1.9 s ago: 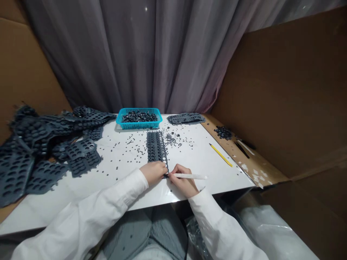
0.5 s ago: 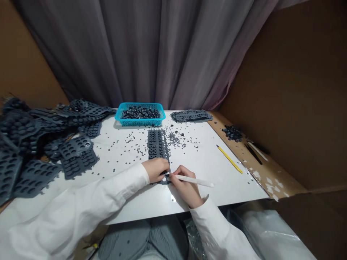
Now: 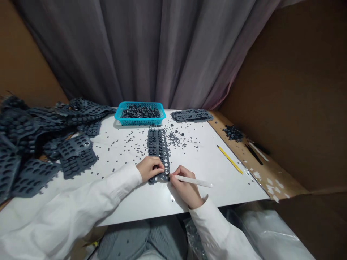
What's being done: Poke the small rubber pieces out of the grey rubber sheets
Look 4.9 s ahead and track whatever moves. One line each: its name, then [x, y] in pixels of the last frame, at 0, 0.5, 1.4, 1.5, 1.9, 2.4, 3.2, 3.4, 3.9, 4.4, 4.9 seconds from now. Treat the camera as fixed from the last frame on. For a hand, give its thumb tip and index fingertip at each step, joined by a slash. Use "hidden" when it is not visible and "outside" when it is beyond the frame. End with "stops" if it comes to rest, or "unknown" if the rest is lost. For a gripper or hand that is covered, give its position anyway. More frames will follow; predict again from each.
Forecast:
white poking tool: [191, 181] [194, 181] [195, 177] [190, 174] [190, 175] [189, 176] [188, 170] [187, 170] stops
left hand: [163, 170]/[163, 171] [163, 176]/[165, 175] [149, 149]/[152, 151] [153, 149]/[155, 154] [164, 164]/[166, 168] [165, 162]/[164, 163] [163, 161]/[161, 162] [162, 167]/[164, 163] [164, 163]/[164, 164] stops
right hand: [171, 175]/[175, 180] [172, 174]/[175, 179] [172, 170]/[175, 174] [172, 169]/[174, 173] [171, 169]/[173, 173] [171, 171]/[174, 175] [170, 164]/[172, 168] stops

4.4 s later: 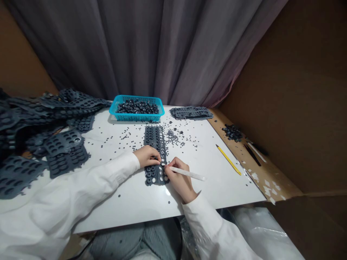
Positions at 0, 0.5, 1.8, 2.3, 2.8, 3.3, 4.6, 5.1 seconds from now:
white poking tool: [185, 173] [184, 173] [190, 147] [184, 154] [184, 159] [184, 161] [183, 157] [186, 153]
left hand: [162, 163]/[161, 164] [161, 162]/[160, 164] [146, 102]/[148, 103] [159, 156]/[162, 155] [157, 162]/[161, 161] [161, 156]/[161, 158] [155, 139]/[154, 140] [152, 143]/[157, 139]
right hand: [167, 165]/[169, 170] [167, 166]/[169, 171] [172, 143]/[175, 147] [168, 154]/[171, 156] [168, 158]/[171, 160] [168, 160]/[171, 161] [168, 156]/[171, 157] [168, 150]/[170, 153]

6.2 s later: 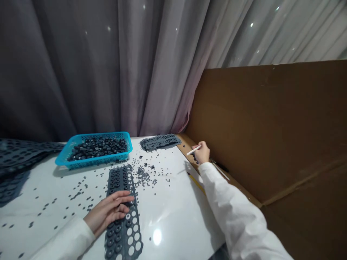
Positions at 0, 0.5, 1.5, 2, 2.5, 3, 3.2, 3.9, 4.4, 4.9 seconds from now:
white poking tool: [193, 150] [196, 145] [149, 188] [151, 192] [152, 194] [151, 205] [150, 204] [157, 191] [153, 191] [152, 192]
left hand: [126, 198]/[128, 195] [95, 140]/[98, 135] [123, 206]/[128, 202] [127, 205]/[126, 205] [126, 205]/[127, 206] [130, 201]/[129, 205] [130, 201]/[130, 203] [117, 185]/[119, 181] [126, 199]/[131, 196] [129, 195]/[129, 198]
right hand: [193, 149]/[197, 147] [193, 142]/[197, 144] [136, 186]/[138, 198] [135, 190]/[139, 202] [135, 191]/[141, 202] [133, 199]/[137, 207] [133, 199]/[138, 206] [138, 187]/[141, 198] stops

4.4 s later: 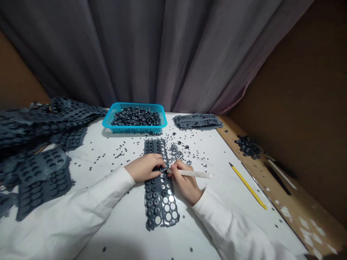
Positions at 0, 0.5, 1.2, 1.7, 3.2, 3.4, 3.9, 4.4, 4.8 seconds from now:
white poking tool: [191, 173] [190, 174] [189, 168] [188, 170] [189, 161] [188, 162] [187, 161] [186, 161] [188, 163]
left hand: [161, 172]/[166, 170] [164, 168]/[163, 172] [155, 152]/[161, 151] [165, 165]/[164, 169] [165, 151]/[160, 154] [167, 156]/[167, 158] [164, 159]/[162, 161] [163, 158]/[162, 160] [153, 112]/[152, 104]
right hand: [172, 164]/[173, 175] [172, 165]/[175, 175] [172, 159]/[172, 169] [172, 160]/[173, 170] [173, 153]/[174, 162] stops

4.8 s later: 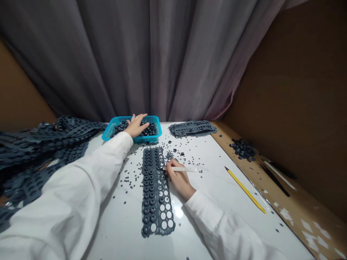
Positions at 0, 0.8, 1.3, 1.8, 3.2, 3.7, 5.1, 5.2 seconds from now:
white poking tool: [182, 169] [179, 173] [179, 172] [187, 165] [182, 160] [179, 158] stops
left hand: [148, 124]/[147, 117] [159, 169]/[158, 172] [157, 159]/[157, 160] [157, 160]/[159, 159] [151, 147]/[150, 148] [151, 149]/[154, 150] [157, 162]/[160, 160] [157, 161]/[159, 160]
right hand: [168, 163]/[168, 172] [167, 165]/[169, 173] [167, 165]/[170, 174] [171, 158]/[171, 165] [168, 155]/[168, 162] stops

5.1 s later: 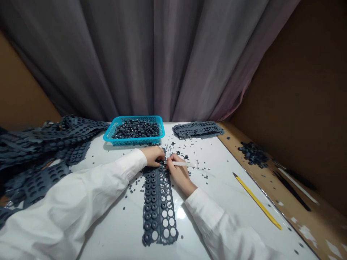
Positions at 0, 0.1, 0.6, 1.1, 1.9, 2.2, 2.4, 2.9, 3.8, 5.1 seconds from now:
white poking tool: [181, 164] [181, 163] [181, 165] [180, 165] [184, 164] [181, 159] [180, 158] [179, 162] [179, 157] [193, 160]
left hand: [159, 164]/[162, 162] [159, 163]/[161, 163] [163, 160]/[162, 163] [156, 146]/[155, 147] [147, 117]/[147, 114] [159, 152]/[160, 152] [160, 159]/[162, 155] [161, 155]/[161, 156] [160, 149]/[161, 149] [159, 242]/[154, 240]
right hand: [169, 158]/[170, 165] [169, 158]/[170, 166] [169, 159]/[171, 166] [169, 159]/[171, 166] [170, 157]/[170, 164] [169, 154]/[169, 159] [169, 153]/[169, 159] [169, 156]/[170, 162] [169, 151]/[169, 157] [176, 150]/[177, 157]

